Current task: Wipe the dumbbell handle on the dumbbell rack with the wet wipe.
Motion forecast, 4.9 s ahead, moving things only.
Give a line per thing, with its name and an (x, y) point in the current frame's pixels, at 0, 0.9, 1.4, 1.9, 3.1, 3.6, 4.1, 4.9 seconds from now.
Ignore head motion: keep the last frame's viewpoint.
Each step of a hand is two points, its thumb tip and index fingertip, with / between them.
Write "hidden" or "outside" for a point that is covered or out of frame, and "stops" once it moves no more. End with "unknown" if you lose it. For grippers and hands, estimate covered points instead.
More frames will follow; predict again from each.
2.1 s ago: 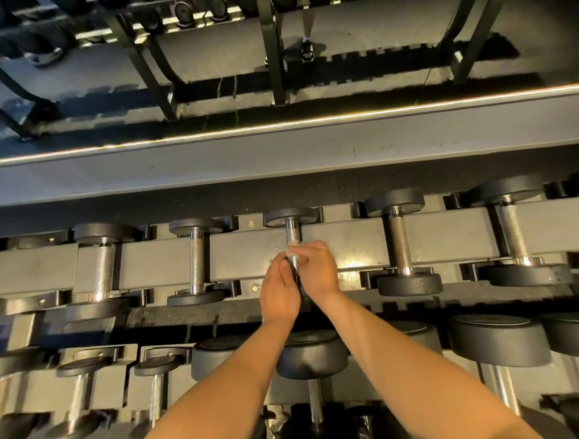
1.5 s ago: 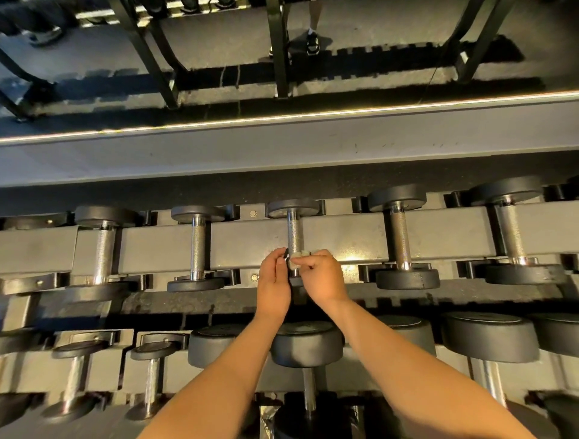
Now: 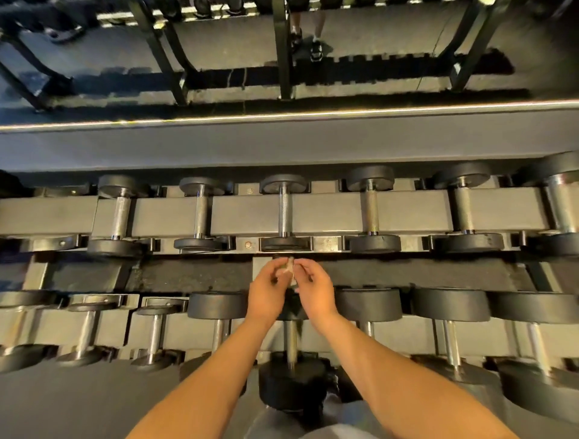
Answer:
small crumpled wet wipe: (289, 268) (285, 358) (292, 333) (286, 342) (295, 345) (292, 338) (296, 330) (289, 327)
left hand: (287, 273)/(288, 262) (281, 357)/(282, 353) (287, 333)/(290, 327) (286, 341)/(289, 337) (284, 349)/(290, 344) (280, 344)/(287, 338) (279, 344)/(286, 337) (279, 343)/(283, 334)
right hand: (296, 269)/(291, 263) (295, 360)/(286, 354) (299, 348)/(295, 341) (299, 350)/(296, 342) (293, 348)/(293, 343) (294, 341)/(289, 336) (298, 334)/(294, 326) (292, 334)/(289, 324)

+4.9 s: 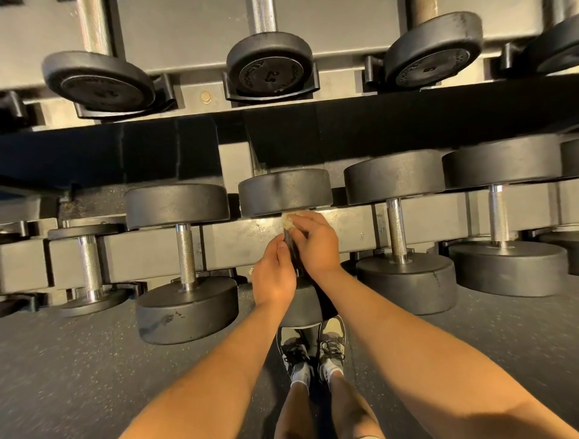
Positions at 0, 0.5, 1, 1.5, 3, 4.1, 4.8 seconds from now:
small crumpled wet wipe: (289, 222) (296, 243) (298, 264) (289, 225) (293, 258) (294, 238) (295, 232)
left hand: (278, 243)/(281, 233) (280, 260)/(285, 251) (283, 260)/(287, 249) (282, 229)/(284, 219) (290, 267)/(296, 263) (276, 251)/(284, 244) (280, 251)/(285, 240)
right hand: (294, 230)/(288, 219) (304, 251)/(299, 241) (302, 271)/(296, 266) (308, 243)/(302, 238) (310, 253)/(303, 243) (304, 243)/(295, 231) (304, 240)/(298, 225)

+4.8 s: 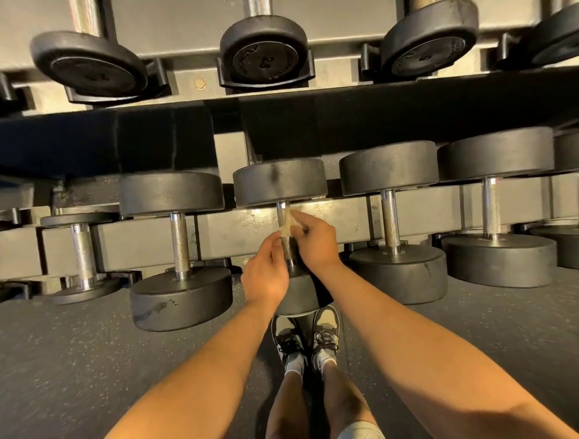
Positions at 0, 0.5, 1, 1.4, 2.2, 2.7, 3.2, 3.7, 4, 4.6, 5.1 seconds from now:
small crumpled wet wipe: (289, 222) (288, 220) (290, 246) (289, 251) (289, 256) (333, 233) (472, 72) outside outside outside (416, 29)
left hand: (274, 240)/(279, 230) (274, 240)/(275, 229) (275, 253)/(280, 244) (278, 253)/(284, 245) (283, 255)/(283, 254) (323, 221)/(333, 220) (438, 62)/(453, 57) (426, 15)/outside (427, 20)/outside (480, 9)/outside (413, 42)/(399, 14)
right hand: (298, 230)/(292, 215) (296, 226)/(289, 214) (296, 255)/(289, 245) (289, 256)/(287, 247) (301, 247)/(294, 245) (343, 232)/(339, 218) (471, 71)/(471, 47) outside outside outside (486, 12)/outside

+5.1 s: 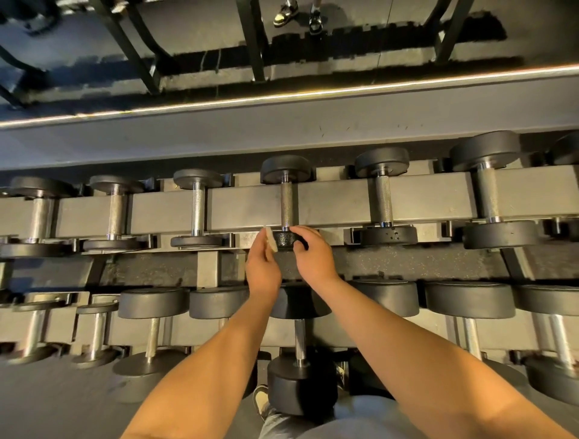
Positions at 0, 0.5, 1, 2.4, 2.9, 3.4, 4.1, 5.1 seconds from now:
small crumpled wet wipe: (271, 240) (287, 235) hidden (288, 197) (291, 191) (289, 225) (285, 182) (286, 190)
left hand: (264, 250)/(263, 231) (276, 246)/(273, 219) (283, 237)/(289, 222) (279, 202)/(282, 194) (276, 202)/(284, 197) (272, 220)/(278, 214) (278, 185)/(282, 179) (279, 191)/(283, 185)
right hand: (298, 241)/(291, 225) (283, 236)/(279, 226) (301, 230)/(298, 223) (293, 193)/(289, 185) (291, 193)/(287, 187) (289, 223)/(287, 219) (293, 202)/(290, 195) (294, 203)/(291, 198)

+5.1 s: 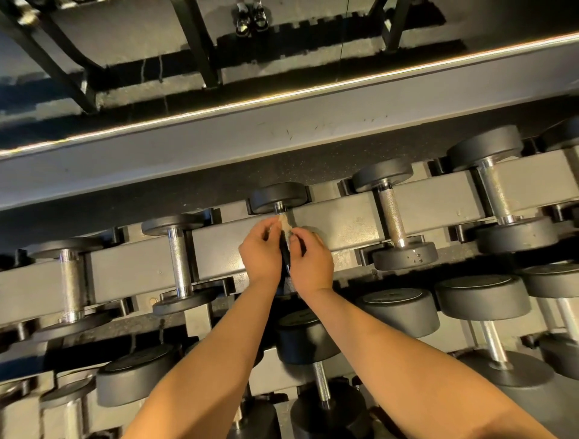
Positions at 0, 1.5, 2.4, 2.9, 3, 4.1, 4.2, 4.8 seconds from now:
small crumpled wet wipe: (284, 223) (290, 258) (286, 215) (282, 222) (283, 235) hidden hidden (290, 252)
left hand: (276, 225)/(280, 218) (289, 260)/(293, 256) (279, 246)/(283, 238) (277, 248)/(280, 237) (276, 254)/(285, 241) (278, 252)/(284, 244) (279, 251)/(283, 244) (281, 255)/(285, 250)
right hand: (296, 238)/(291, 231) (298, 243)/(294, 240) (286, 218)/(281, 206) (286, 221)/(276, 213) (285, 234)/(277, 231) (293, 240)/(287, 238) (293, 234)/(286, 231) (291, 248)/(288, 248)

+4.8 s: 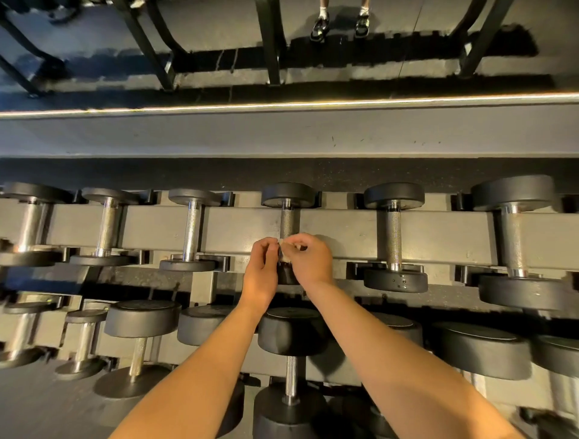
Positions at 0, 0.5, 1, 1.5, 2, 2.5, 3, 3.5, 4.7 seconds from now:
small crumpled wet wipe: (284, 246) (278, 212) (283, 232) (289, 239) (283, 252) (295, 233) (291, 238) (290, 267) (282, 397)
left hand: (274, 246)/(280, 243) (277, 212)/(282, 206) (280, 237)/(284, 229) (285, 242)/(287, 235) (284, 252)/(277, 234) (279, 259)/(288, 244) (280, 254)/(281, 243) (286, 273)/(291, 261) (283, 396)/(286, 389)
right hand: (285, 242)/(283, 241) (289, 233)/(288, 224) (291, 234)/(289, 227) (298, 235)/(295, 228) (295, 251)/(298, 240) (288, 233)/(290, 223) (291, 246)/(291, 243) (296, 273)/(287, 269) (296, 400)/(285, 395)

